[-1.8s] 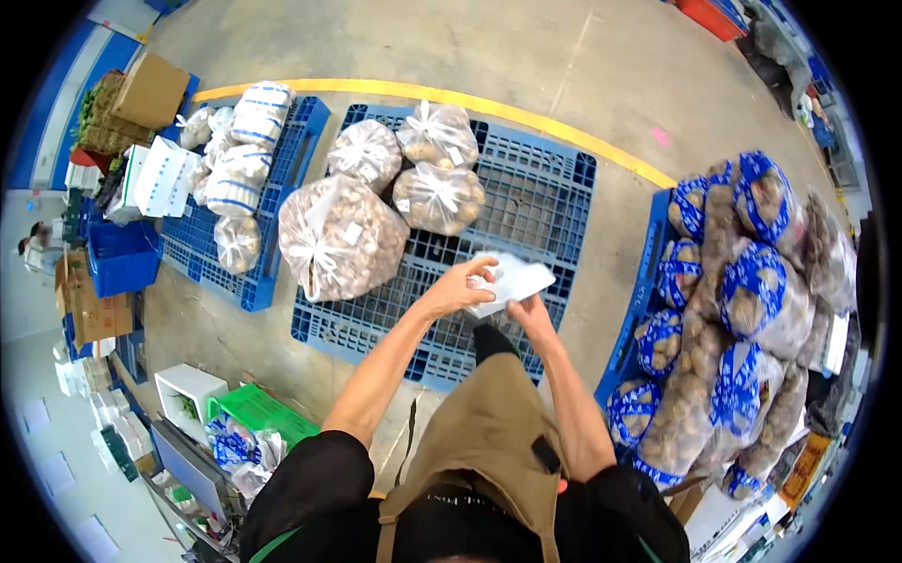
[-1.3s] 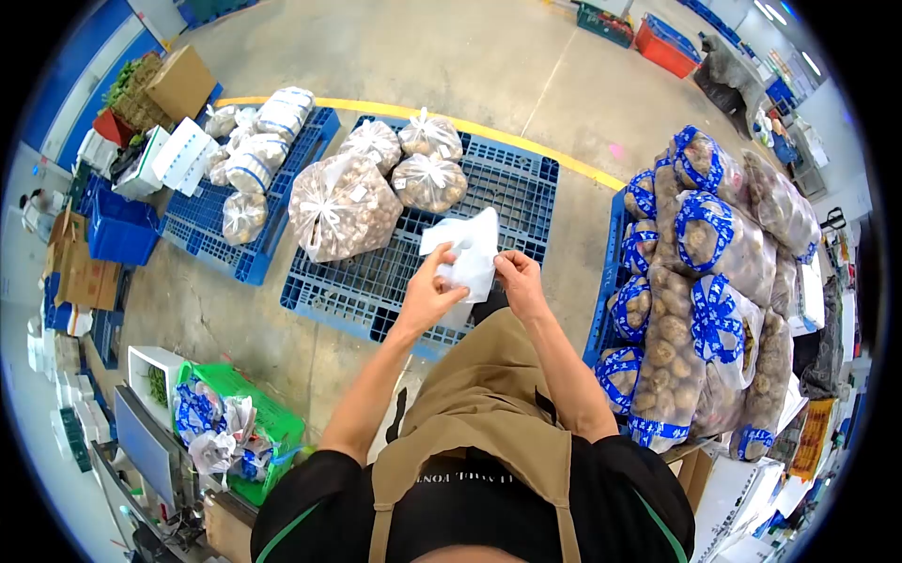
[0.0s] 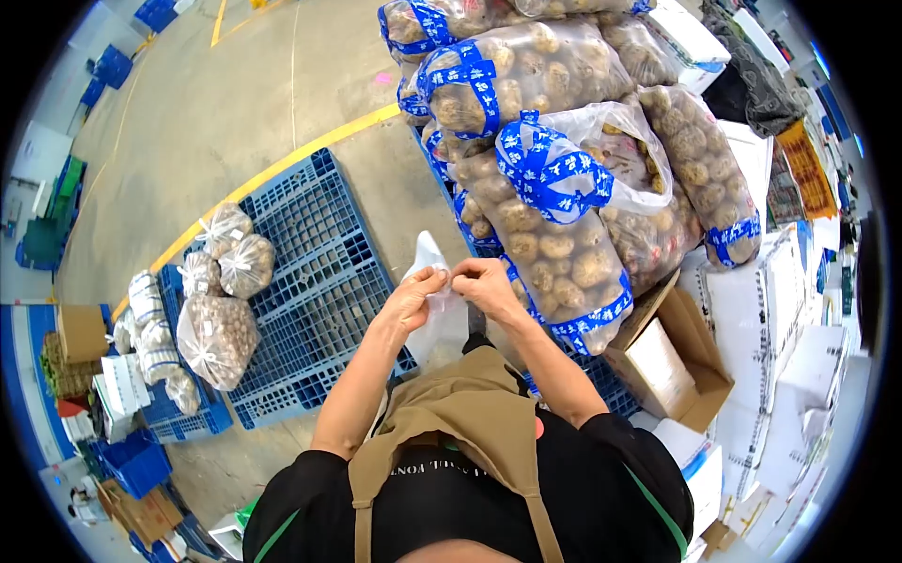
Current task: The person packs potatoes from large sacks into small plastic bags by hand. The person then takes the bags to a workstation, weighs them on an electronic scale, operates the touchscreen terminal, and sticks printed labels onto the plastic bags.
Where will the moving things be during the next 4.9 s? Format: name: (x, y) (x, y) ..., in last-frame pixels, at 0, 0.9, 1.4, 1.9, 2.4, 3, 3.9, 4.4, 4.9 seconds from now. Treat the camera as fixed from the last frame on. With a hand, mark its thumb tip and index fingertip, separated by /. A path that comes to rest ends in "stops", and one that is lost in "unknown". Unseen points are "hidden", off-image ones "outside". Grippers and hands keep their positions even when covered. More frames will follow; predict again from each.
small clear plastic bag: (437, 307) (608, 321) (623, 264) (632, 235) (637, 232) (635, 208) (636, 202) (648, 199) (645, 195)
brown potato: hidden (597, 155) (597, 155) (585, 153) (653, 214) hidden hidden hidden hidden
brown potato: hidden hidden hidden hidden hidden (612, 123) (630, 142) (648, 198) (642, 192)
brown potato: hidden hidden hidden hidden hidden hidden (628, 111) (628, 111) (654, 149)
left hand: (439, 272)/(443, 271) (622, 292)/(615, 285) (577, 255)/(575, 250) (604, 210)/(602, 217) (603, 191)/(603, 200) (605, 189)/(609, 197) (603, 178)/(609, 185) (615, 177)/(622, 187) (614, 177)/(622, 186)
right hand: (456, 282)/(452, 280) (637, 300)/(636, 284) (670, 190)/(665, 173) (591, 166)/(588, 146) (668, 231)/(643, 197) (614, 117)/(624, 117) (638, 150)/(626, 140) (641, 152)/(635, 147) (649, 151)/(649, 142)

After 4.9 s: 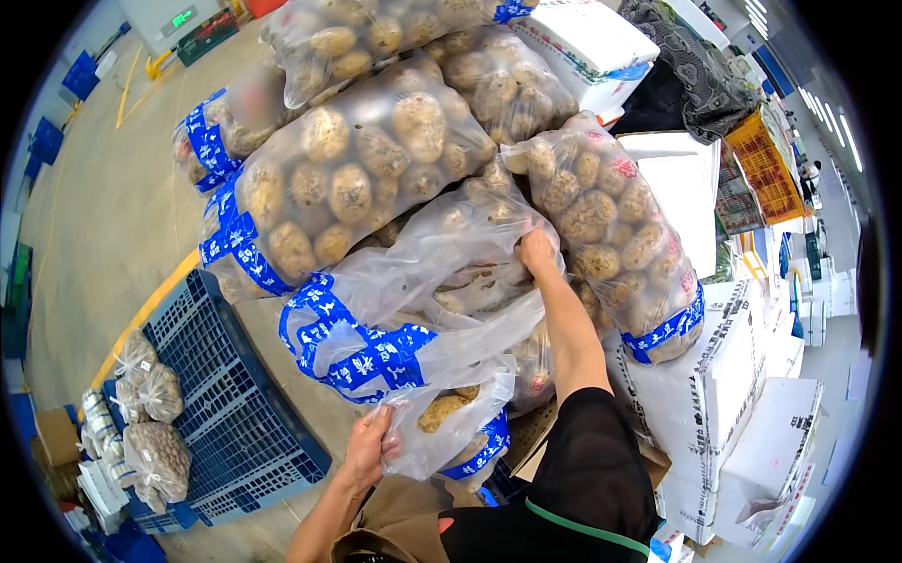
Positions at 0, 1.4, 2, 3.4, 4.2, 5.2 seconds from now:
small clear plastic bag: (444, 417) (437, 426) (441, 424) (361, 439) (424, 418) (425, 407)
brown potato: hidden (531, 271) (501, 308) hidden hidden hidden
left hand: (385, 408)/(406, 409) (378, 409)/(393, 421) (375, 401)/(399, 398) (356, 411)/(377, 408) (360, 403)/(380, 389) (365, 435)/(379, 427)
right hand: (521, 247)/(523, 230) (508, 275)/(505, 263) (514, 320)/(512, 291) (434, 224)/(432, 206) (477, 376)/(477, 333) (488, 190)/(489, 193)

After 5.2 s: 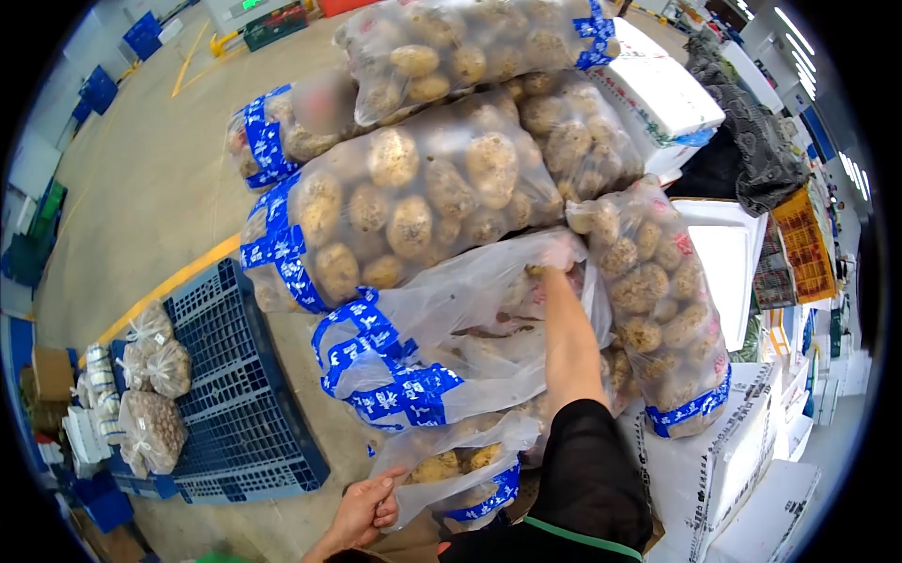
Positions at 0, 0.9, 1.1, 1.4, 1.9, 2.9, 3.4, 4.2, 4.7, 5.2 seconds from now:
small clear plastic bag: (454, 462) (452, 458) (454, 457) (448, 462) (442, 457) (436, 505) (439, 508) (407, 521) (431, 482) (423, 495)
nearly empty clear sack with blue tape: (451, 335) (451, 335) (451, 335) (451, 335) (451, 335) (455, 331) (470, 334) (477, 558) outside outside
left hand: (389, 481)/(403, 472) (387, 476)/(400, 469) (391, 474)/(403, 466) (387, 477)/(401, 470) (387, 482)/(390, 467) (377, 508)/(386, 507) (377, 512)/(387, 513) (389, 497)/(375, 509) (394, 450)/(385, 454) (404, 480)/(396, 488)
right hand: (543, 241)/(544, 244) (537, 235)/(543, 238) (536, 235)/(543, 239) (539, 236)/(545, 239) (543, 237)/(551, 237) (477, 366)/(475, 315) (473, 364)/(472, 361) outside outside outside

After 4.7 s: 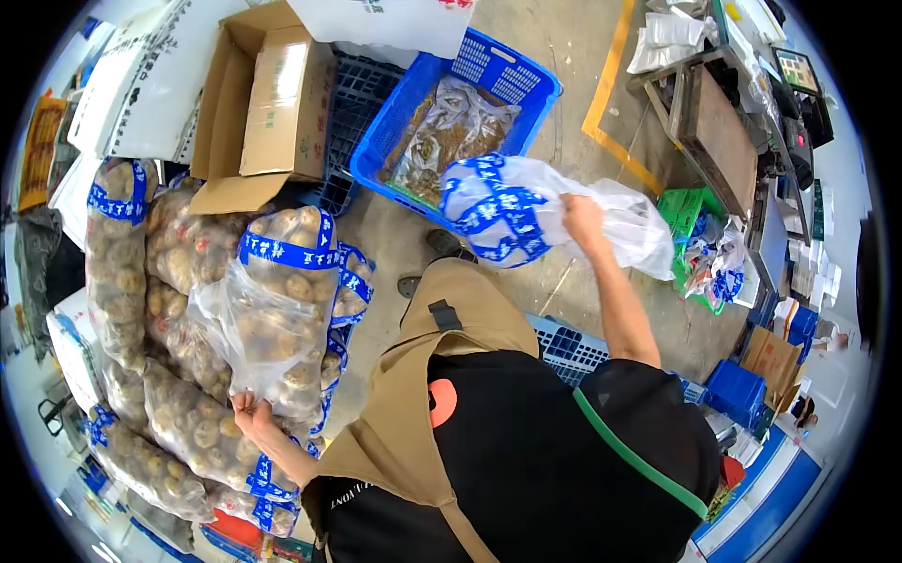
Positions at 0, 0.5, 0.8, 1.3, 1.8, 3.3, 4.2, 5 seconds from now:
small clear plastic bag: (261, 331) (268, 332) (265, 325) (233, 336) (235, 368) (206, 420) (222, 424) (205, 416)
nearly empty clear sack with blue tape: (550, 214) (583, 181) (512, 139) (413, 128) (413, 128) hidden hidden hidden
full potato sack with blue tape: (211, 436) (211, 436) (211, 436) (211, 436) (211, 436) (227, 428) (228, 417) (227, 419)
left hand: (238, 398)/(242, 403) (240, 384)/(243, 390) (244, 383)/(243, 389) (260, 366)/(266, 369) (248, 430)/(252, 426) (231, 435)/(230, 432) (229, 435)/(228, 430) (231, 438)/(233, 437)
right hand: (569, 207)/(563, 203) (604, 175)/(595, 167) (539, 127)/(523, 117) (332, 249)/(315, 250) (230, 328)/(226, 330) (176, 459)/(173, 454) (178, 454)/(176, 446) (188, 463)/(183, 452)

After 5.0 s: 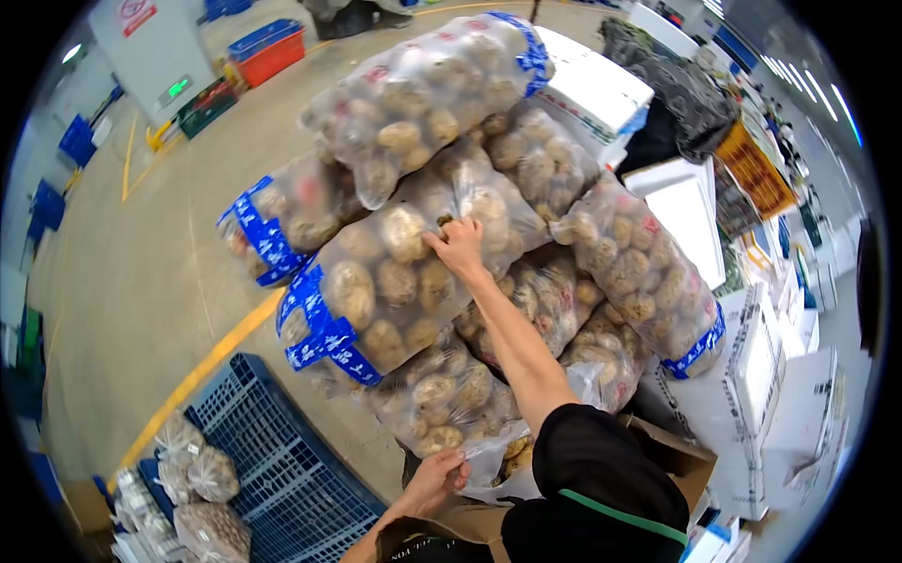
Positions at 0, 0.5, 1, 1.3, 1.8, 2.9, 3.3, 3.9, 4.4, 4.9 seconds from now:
small clear plastic bag: (514, 453) (510, 459) (533, 459) (538, 476) (542, 471) (513, 494) (458, 493) (440, 483) (463, 482) (446, 478)
brown potato: hidden hidden (439, 302) (439, 302) (439, 302) (513, 471) hidden hidden hidden hidden
brown potato: hidden hidden hidden hidden hidden (415, 342) (391, 342) (392, 342) (436, 483) hidden
brown potato: hidden hidden hidden hidden hidden hidden (423, 315) (423, 315) (423, 315) (438, 295)
left hand: (461, 452)/(463, 461) (458, 450)/(460, 461) (465, 467)/(467, 477) (477, 480)/(477, 488) (485, 476)/(484, 479) (453, 482)/(476, 483) (387, 493)/(426, 478) (366, 485)/(405, 469) (367, 470)/(411, 451) (378, 478)/(419, 463)
right hand: (427, 238)/(447, 244) (428, 278)/(443, 284) (403, 429)/(407, 430) (407, 520)/(410, 518) (380, 549)/(369, 547) (522, 481)/(509, 459) (406, 341)/(390, 327) (418, 348)/(398, 314) (459, 450)/(435, 424) (413, 301)/(407, 283)

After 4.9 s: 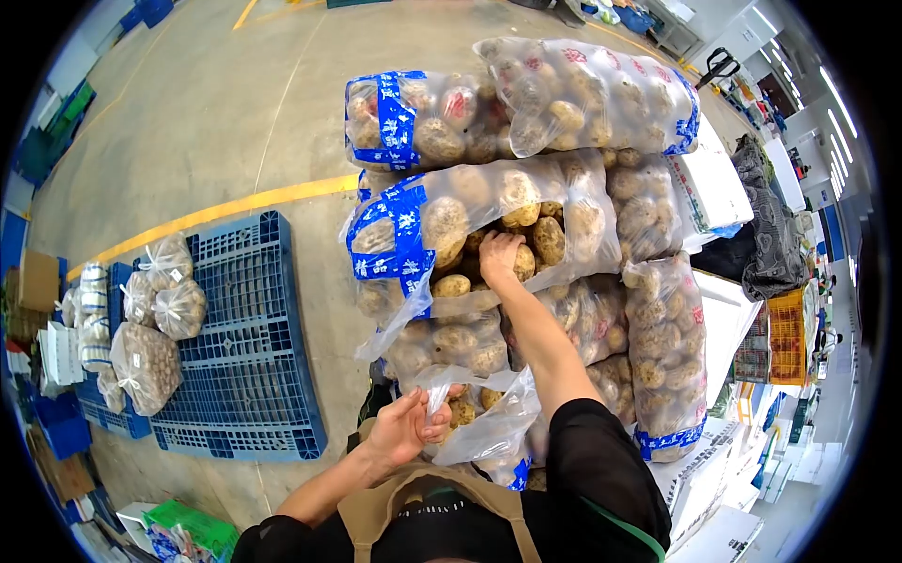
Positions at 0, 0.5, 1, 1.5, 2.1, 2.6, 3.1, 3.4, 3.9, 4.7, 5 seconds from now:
small clear plastic bag: (479, 415) (483, 414) (485, 414) (485, 411) (479, 415) (482, 405) (500, 423) (495, 416) (492, 409) (485, 414) (488, 407)
brown potato: (516, 260) (497, 258) (503, 257) (503, 257) (503, 257) (503, 257) (503, 257) (500, 254) (506, 254) hidden hidden
yellow potato: hidden hidden (476, 251) (489, 281) hidden hidden hidden hidden hidden hidden hidden
brown potato: hidden hidden hidden hidden (449, 262) (471, 261) (481, 392) hidden hidden hidden hidden
large yellow potato: (517, 198) (517, 198) (517, 198) (517, 198) (517, 198) (517, 198) (517, 198) (517, 198) (517, 198) (487, 239) (496, 270)
left hand: (416, 386)/(457, 390) (407, 373)/(449, 378) (419, 381)/(460, 388) (408, 374)/(451, 381) (419, 380)/(458, 388) (417, 372)/(454, 379) (426, 360)/(465, 371) (427, 362)/(464, 375) (420, 357)/(457, 371) (413, 367)/(452, 375) (423, 361)/(458, 368)
right hand: (493, 252)/(498, 234) (499, 277)/(504, 248) (475, 269)/(472, 247) (486, 308)/(488, 266) (437, 262)/(452, 235) (462, 270)/(485, 251) (512, 371)/(511, 332) (500, 229)/(534, 220) (505, 256)/(518, 250) (477, 218)/(499, 206) (488, 235)/(507, 213)

